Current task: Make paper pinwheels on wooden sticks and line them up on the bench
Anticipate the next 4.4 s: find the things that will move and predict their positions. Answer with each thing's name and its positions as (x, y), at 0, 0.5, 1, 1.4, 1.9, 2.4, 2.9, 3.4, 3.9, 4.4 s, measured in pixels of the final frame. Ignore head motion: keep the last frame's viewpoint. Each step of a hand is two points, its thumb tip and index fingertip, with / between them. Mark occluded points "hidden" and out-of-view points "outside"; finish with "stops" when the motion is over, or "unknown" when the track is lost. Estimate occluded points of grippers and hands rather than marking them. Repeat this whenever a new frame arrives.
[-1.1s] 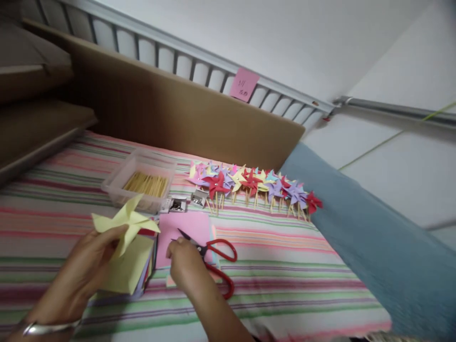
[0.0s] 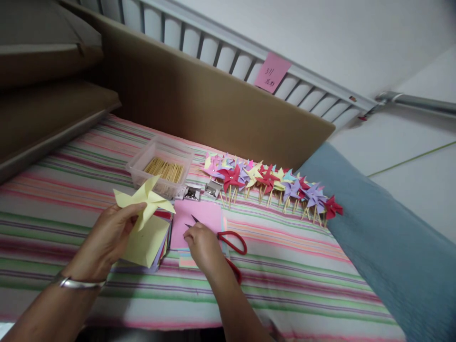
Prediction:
yellow paper pinwheel: (145, 200) (146, 200) (147, 201) (146, 201) (154, 207) (173, 221) (177, 227) stops
left hand: (152, 206)/(149, 204) (153, 206)/(151, 204) (153, 206)/(151, 205) (153, 206)/(151, 204) (160, 211)/(157, 211) (181, 220)/(178, 219) (188, 225)/(187, 219) (186, 225)/(185, 223) stops
right hand: (189, 236)/(183, 241) (186, 243)/(182, 253) (188, 240)/(182, 244) (191, 239)/(185, 246) (193, 237)/(187, 240) (188, 229)/(183, 231) (188, 229)/(184, 231) (187, 229)/(184, 231) (187, 230)/(184, 232) (187, 230)/(188, 231)

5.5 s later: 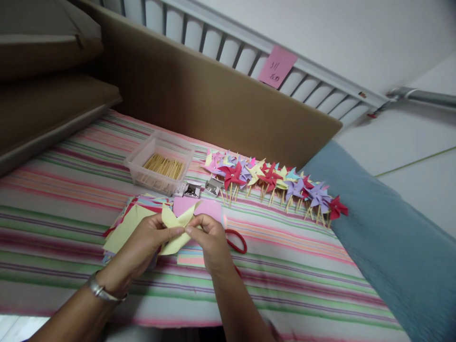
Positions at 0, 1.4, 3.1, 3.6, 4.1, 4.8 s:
yellow paper pinwheel: (178, 227) (179, 228) (117, 218) (122, 214) (126, 211) (197, 245)
wooden stick: hidden hidden hidden hidden (171, 150) (198, 215)
left hand: (188, 227)/(186, 223) (190, 226)/(189, 223) (122, 213)/(134, 212) unknown

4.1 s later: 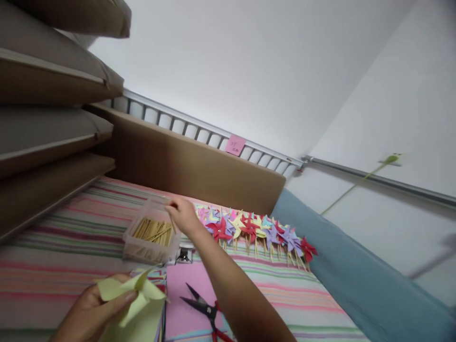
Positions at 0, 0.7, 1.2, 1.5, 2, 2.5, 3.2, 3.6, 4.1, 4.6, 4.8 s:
yellow paper pinwheel: (135, 294) (207, 320) (193, 311) (188, 312) (187, 311) (187, 310) (189, 304) (189, 305) (176, 290) outside outside
wooden stick: (172, 219) (204, 284) (199, 286) (195, 289) (193, 289) (192, 290) (187, 291) (186, 291) (190, 340) outside outside
left hand: (141, 288)/(138, 287) (200, 317)/(201, 325) (187, 302)/(196, 301) (183, 301)/(188, 302) (183, 298)/(186, 301) (185, 298)/(186, 301) (189, 296)/(183, 301) (188, 296)/(182, 301) (178, 285)/(168, 285) outside/(174, 318) outside
right hand: (165, 211)/(164, 214) (206, 286)/(204, 288) (200, 292)/(200, 291) (196, 293)/(196, 294) (194, 292)/(195, 295) (194, 291)/(194, 295) (190, 298)/(191, 297) (189, 300)/(191, 300) (185, 297)/(184, 296) outside outside

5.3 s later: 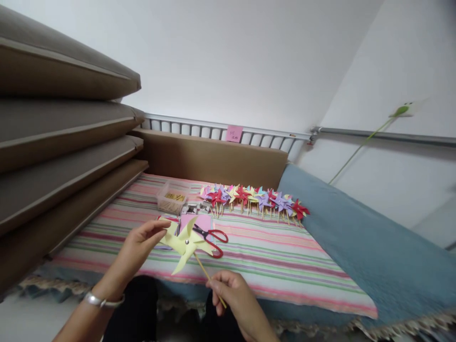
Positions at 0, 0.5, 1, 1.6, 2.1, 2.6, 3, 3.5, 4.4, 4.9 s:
yellow paper pinwheel: (187, 241) (186, 243) (173, 249) (192, 262) (198, 265) (198, 267) (196, 269) (200, 271) (189, 264) (190, 264)
wooden stick: (209, 279) (208, 284) (196, 289) (204, 288) (210, 292) (218, 325) (213, 324) hidden hidden hidden
left hand: (170, 229)/(170, 222) (172, 242)/(173, 246) (180, 249)/(183, 247) (196, 258)/(196, 251) (207, 265)/(205, 256) (206, 266)/(204, 256) (204, 266)/(202, 256) (199, 269)/(203, 272) (195, 260)/(192, 251) (197, 260)/(193, 257)
right hand: (208, 277)/(209, 288) (208, 285)/(206, 294) (194, 291)/(197, 298) (211, 268)/(202, 253) (218, 271)/(209, 258) (217, 273)/(209, 259) (216, 276)/(206, 262) (209, 267)/(206, 268) (202, 277)/(199, 269) (201, 274)/(198, 276)

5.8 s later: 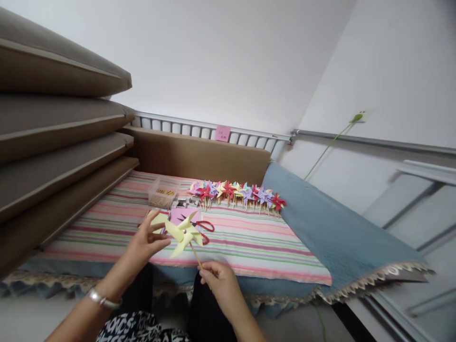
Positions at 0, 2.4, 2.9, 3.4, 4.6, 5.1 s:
yellow paper pinwheel: (184, 233) (216, 190) stops
wooden stick: (197, 258) (218, 203) stops
right hand: (198, 268)/(195, 270) (214, 204)/(216, 203) (213, 204)/(216, 202) (199, 234)/(198, 225) (197, 244)/(192, 241) (197, 244)/(193, 241)

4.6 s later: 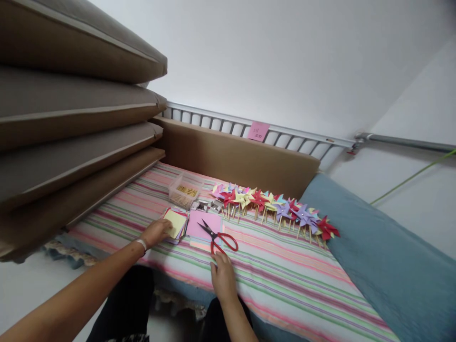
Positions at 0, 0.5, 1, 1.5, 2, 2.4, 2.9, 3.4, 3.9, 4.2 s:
red-handled scissors: (216, 237) (216, 237) (216, 237) (216, 237) (216, 237) (215, 238) (226, 244) (207, 323) outside outside
yellow paper square: (175, 223) (175, 223) (175, 220) (187, 263) (183, 273) (164, 261) (151, 249) (157, 255) (158, 259) (162, 265)
right hand: (215, 263)/(210, 256) (215, 263)/(210, 256) (213, 261)/(210, 255) (200, 249)/(189, 250) (189, 272)/(186, 266) (221, 247)/(221, 237) (225, 250)/(228, 236) outside/(189, 323) outside outside

